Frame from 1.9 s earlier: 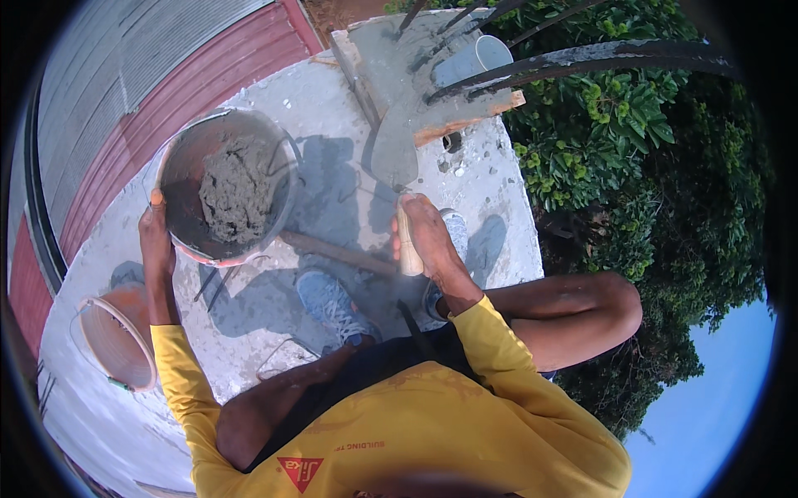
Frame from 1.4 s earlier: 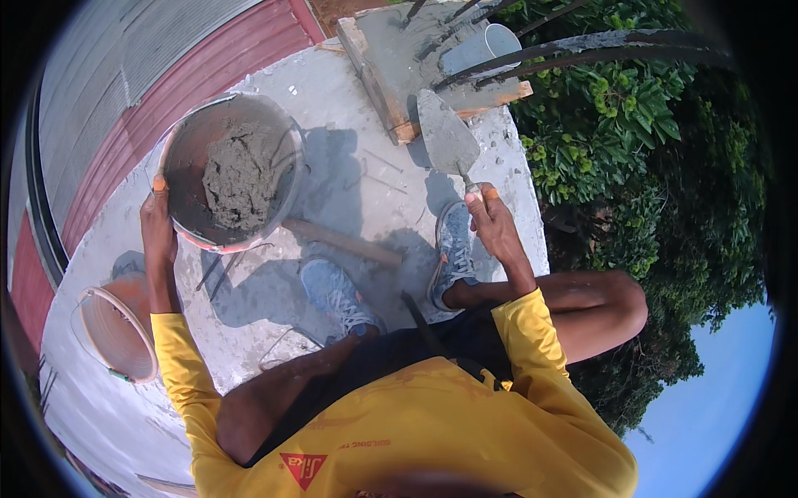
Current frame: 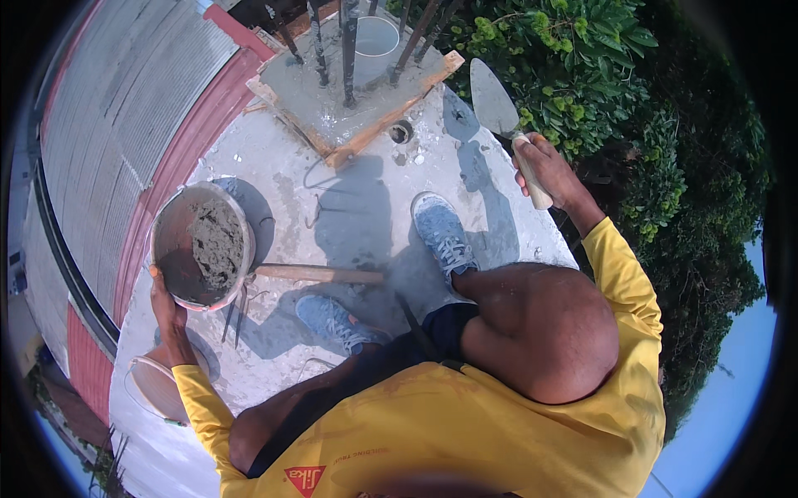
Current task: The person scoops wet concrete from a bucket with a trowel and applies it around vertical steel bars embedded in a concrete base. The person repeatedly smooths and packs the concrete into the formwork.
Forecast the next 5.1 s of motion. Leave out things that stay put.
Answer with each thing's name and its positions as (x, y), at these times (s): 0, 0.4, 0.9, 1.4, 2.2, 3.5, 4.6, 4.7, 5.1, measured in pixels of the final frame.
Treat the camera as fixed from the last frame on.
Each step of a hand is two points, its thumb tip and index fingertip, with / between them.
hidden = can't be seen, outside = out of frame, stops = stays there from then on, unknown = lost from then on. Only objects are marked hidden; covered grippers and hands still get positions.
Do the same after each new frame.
pink bucket of wet concrete: (202, 245) (194, 260) (191, 266) (190, 269) (195, 270) (311, 231) (301, 226) (302, 225) (291, 230)
steel trowel with wooden handle: (506, 122) (488, 95) (467, 61) (492, 60) (459, 45) (354, 238) (357, 259) (357, 256) (372, 231)
left hand: (152, 268)/(172, 263) (155, 287)/(169, 280) (154, 289)/(168, 282) (158, 295)/(163, 285) (158, 294)/(169, 288) (272, 226)/(258, 218) (246, 223)/(248, 227) (244, 221)/(247, 226) (224, 234)/(233, 240)
right hand: (519, 139)/(516, 149) (513, 105)/(515, 112) (494, 58)/(501, 62) (511, 60)/(516, 63) (477, 41)/(481, 50) (405, 239)/(397, 225) (397, 266)/(384, 245) (402, 261)/(387, 242) (424, 238)/(410, 236)

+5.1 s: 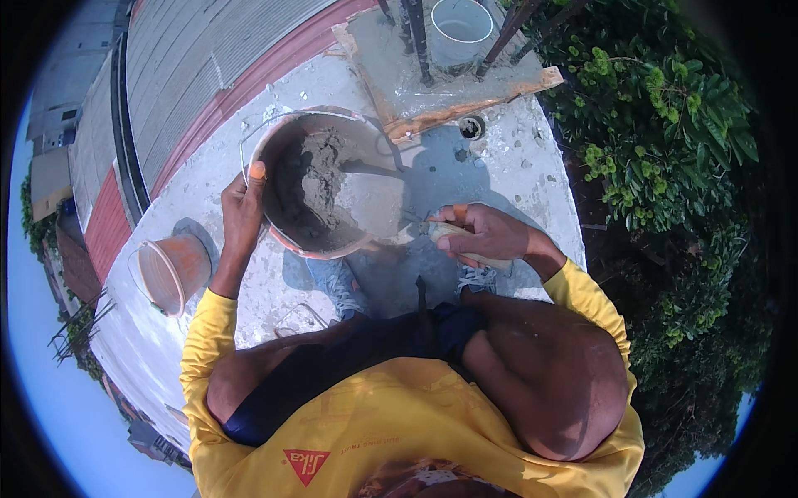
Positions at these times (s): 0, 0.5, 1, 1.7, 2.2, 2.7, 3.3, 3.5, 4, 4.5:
pink bucket of wet concrete: (327, 183) (305, 185) (292, 188) (287, 188) (283, 191) (285, 193) (283, 192) (289, 191) (293, 190) (296, 190)
steel trowel with wooden handle: (399, 217) (576, 104) (545, 65) (535, 37) (545, 26) (568, 85) (562, 81) (579, 142) (572, 128) (578, 128)
left hand: (259, 166)/(270, 172) (242, 170)/(246, 191) (237, 164)/(243, 179) (235, 158)/(241, 172) (233, 163)/(237, 176) (232, 167)/(237, 181) (232, 165)/(238, 182) (235, 165)/(244, 181) stops
right hand: (444, 246)/(436, 236) (569, 145)/(574, 131) (547, 93)/(551, 91) (535, 62)/(533, 57) (548, 46)/(547, 57) (582, 91)/(576, 99) (576, 89)/(568, 97) (596, 151)/(584, 158) (585, 148)/(581, 162) (591, 152)/(585, 159)

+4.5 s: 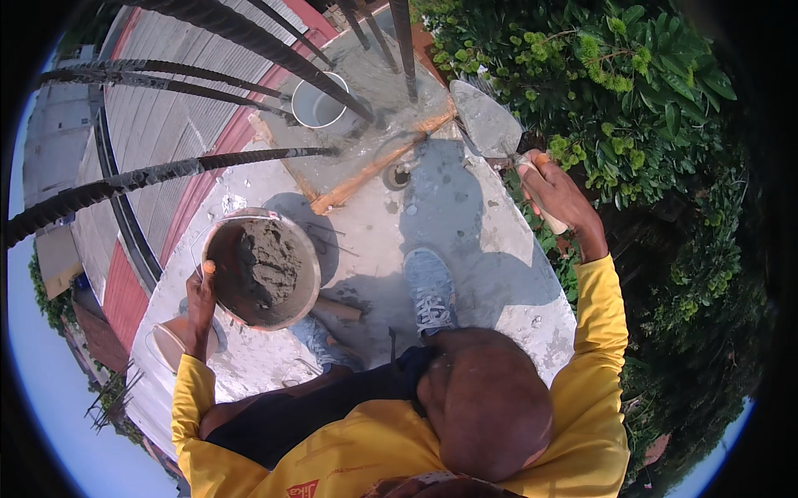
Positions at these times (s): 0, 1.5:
steel trowel with wooden handle: (504, 144) (326, 43)
right hand: (521, 168)/(522, 175) (359, 17)/(347, 9)

